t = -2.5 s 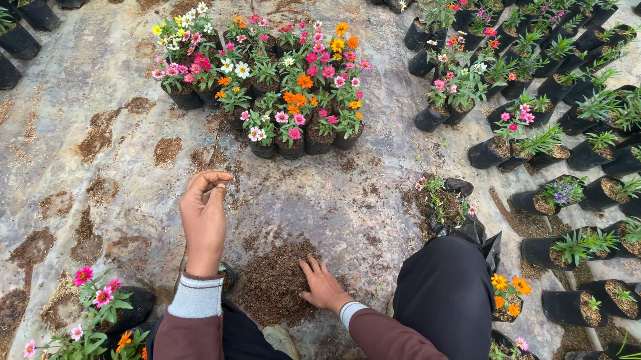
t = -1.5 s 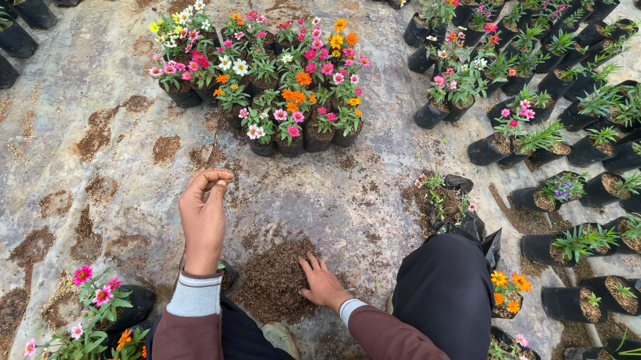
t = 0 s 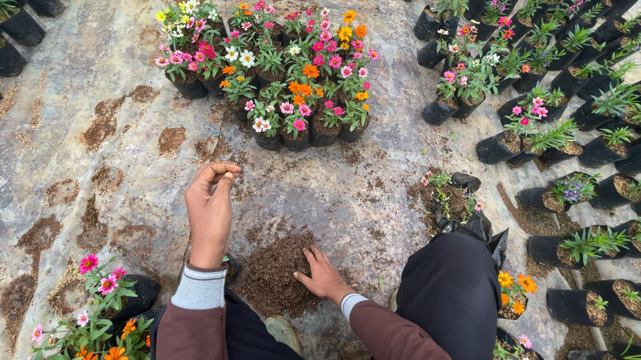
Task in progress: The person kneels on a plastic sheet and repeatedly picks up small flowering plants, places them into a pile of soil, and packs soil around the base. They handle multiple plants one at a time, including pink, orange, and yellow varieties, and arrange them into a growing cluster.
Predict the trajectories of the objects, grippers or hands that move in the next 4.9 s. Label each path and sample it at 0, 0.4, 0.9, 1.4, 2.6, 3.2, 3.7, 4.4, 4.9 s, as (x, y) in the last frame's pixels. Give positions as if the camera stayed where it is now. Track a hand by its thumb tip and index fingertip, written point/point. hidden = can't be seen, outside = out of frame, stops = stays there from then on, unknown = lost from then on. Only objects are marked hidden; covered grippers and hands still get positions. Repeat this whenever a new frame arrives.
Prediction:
pink-and-white flowered plant in black bag: (231, 267) (231, 267) (231, 267) (231, 267) (231, 267) (231, 267) (168, 292) (160, 304) (167, 295)
left hand: (230, 175)/(238, 171) (230, 175)/(237, 171) (228, 176)/(235, 171) (239, 179)/(246, 178) (141, 271)/(150, 258) (250, 337)/(255, 333) (216, 289)/(209, 293) (196, 295)/(191, 293) (194, 287)/(188, 276)
right hand: (298, 275)/(308, 248) (297, 279)/(307, 249) (307, 264)/(307, 260) (297, 273)/(307, 249) (305, 295)/(302, 264) (271, 303)/(251, 262) (283, 283)/(267, 264) (278, 289)/(262, 262) (288, 284)/(274, 269)

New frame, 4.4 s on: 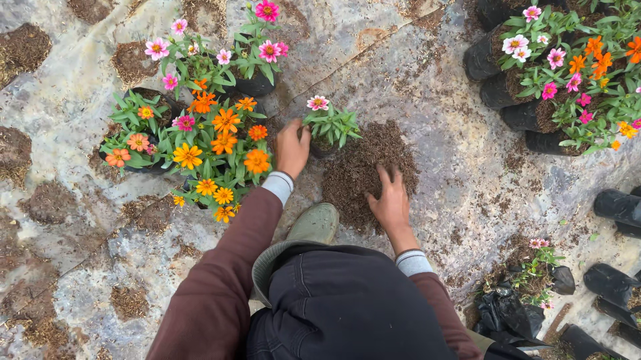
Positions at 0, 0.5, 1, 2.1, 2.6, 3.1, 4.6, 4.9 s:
pink-and-white flowered plant in black bag: (329, 130) (331, 124) (337, 116) (319, 124) (321, 122) (318, 117) (342, 143) (341, 148)
left hand: (306, 129)/(303, 123) (308, 120)/(311, 105) (343, 126)/(320, 103) (325, 138)/(319, 116) (326, 141)/(322, 121) (323, 135)/(318, 113) (340, 156)/(325, 126) (336, 163)/(321, 119)
right hand: (367, 195)/(380, 163) (374, 198)/(377, 175) (370, 197)/(372, 176) (341, 126)/(333, 106) (343, 119)/(336, 100) (341, 118)/(332, 101) (359, 205)/(369, 173) (367, 206)/(367, 182)

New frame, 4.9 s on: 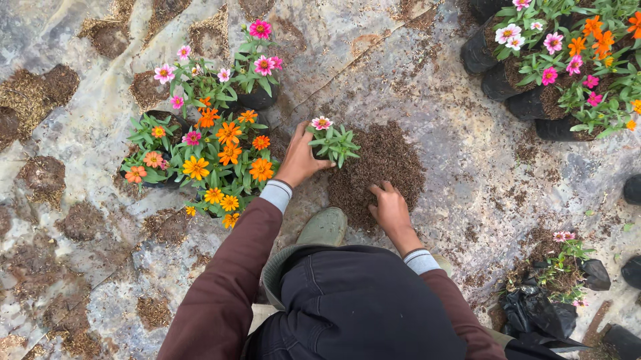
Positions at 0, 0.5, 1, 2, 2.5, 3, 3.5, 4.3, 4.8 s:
pink-and-white flowered plant in black bag: (332, 145) (325, 143) (332, 148) (321, 134) (321, 135) (331, 139) (338, 139) (330, 147) (332, 150)
left hand: (334, 165)/(317, 124) (334, 153)/(327, 142) (330, 158)/(322, 122) (326, 142)/(313, 131) (326, 143)/(312, 130) (331, 153)/(320, 128) (330, 159)/(331, 130) (318, 172)/(310, 135) (320, 169)/(316, 140)
right hand: (370, 206)/(368, 182) (373, 209)/(372, 182) (375, 208)/(376, 184) (336, 151)/(346, 131) (336, 146)/(339, 136) (346, 150)/(349, 133) (356, 148)/(358, 133) (351, 168)/(352, 157) (347, 157)/(344, 145)

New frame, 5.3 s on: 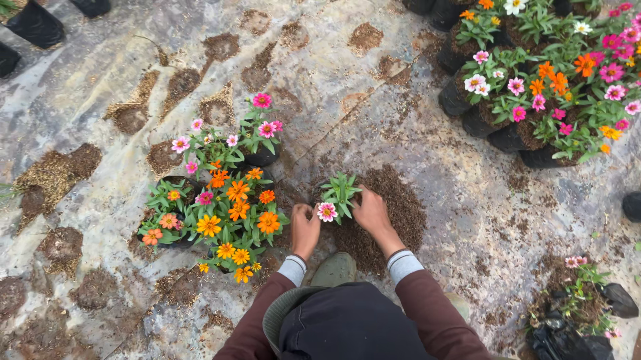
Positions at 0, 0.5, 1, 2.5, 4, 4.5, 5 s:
pink-and-white flowered plant in black bag: (338, 197) (334, 199) (337, 199) (444, 56) (445, 67) stops
orange flowered plant in black bag: (257, 215) (257, 215) (257, 215) (263, 227) (326, 197) (329, 191) (329, 191)
left hand: (316, 206)/(311, 210) (312, 204)/(311, 201) (317, 203)/(312, 197) (279, 251)/(286, 246) (326, 220)/(334, 220) (316, 221)/(323, 219) (308, 222)/(312, 224)
right hand: (353, 199)/(355, 190) (352, 203)/(351, 194) (357, 200)/(358, 195) (446, 78)/(448, 78) (382, 231)/(396, 204) stops

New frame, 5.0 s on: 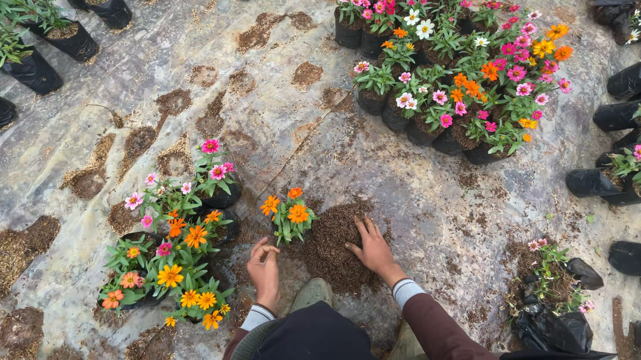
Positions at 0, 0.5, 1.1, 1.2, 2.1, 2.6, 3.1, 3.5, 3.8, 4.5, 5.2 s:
orange flowered plant in black bag: (288, 216) (288, 216) (294, 216) (286, 219) (281, 223) (285, 218) (284, 226) (282, 228) (281, 229) (278, 229) (274, 225)
left hand: (273, 251)/(277, 251) (270, 241)/(257, 224) (297, 241)/(282, 212) (298, 242)/(279, 220) (301, 242)/(278, 228) (294, 245)/(279, 206) (298, 247)/(281, 220) (299, 247)/(278, 219) (298, 247)/(275, 219) (297, 248)/(276, 223) (290, 245)/(277, 238)

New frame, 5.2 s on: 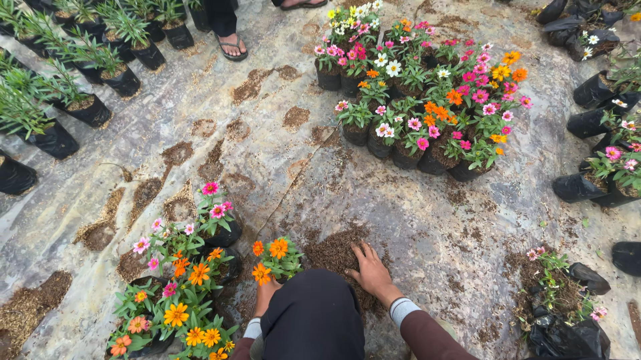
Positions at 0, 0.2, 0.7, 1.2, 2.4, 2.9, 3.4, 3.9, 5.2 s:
left hand: (294, 280)/(281, 274) (291, 281)/(279, 275) (288, 284)/(278, 279) (287, 284)/(277, 281) (283, 283)/(277, 282) (283, 283)/(277, 282) (283, 286)/(278, 285) (274, 294)/(271, 293) (281, 292)/(266, 283)

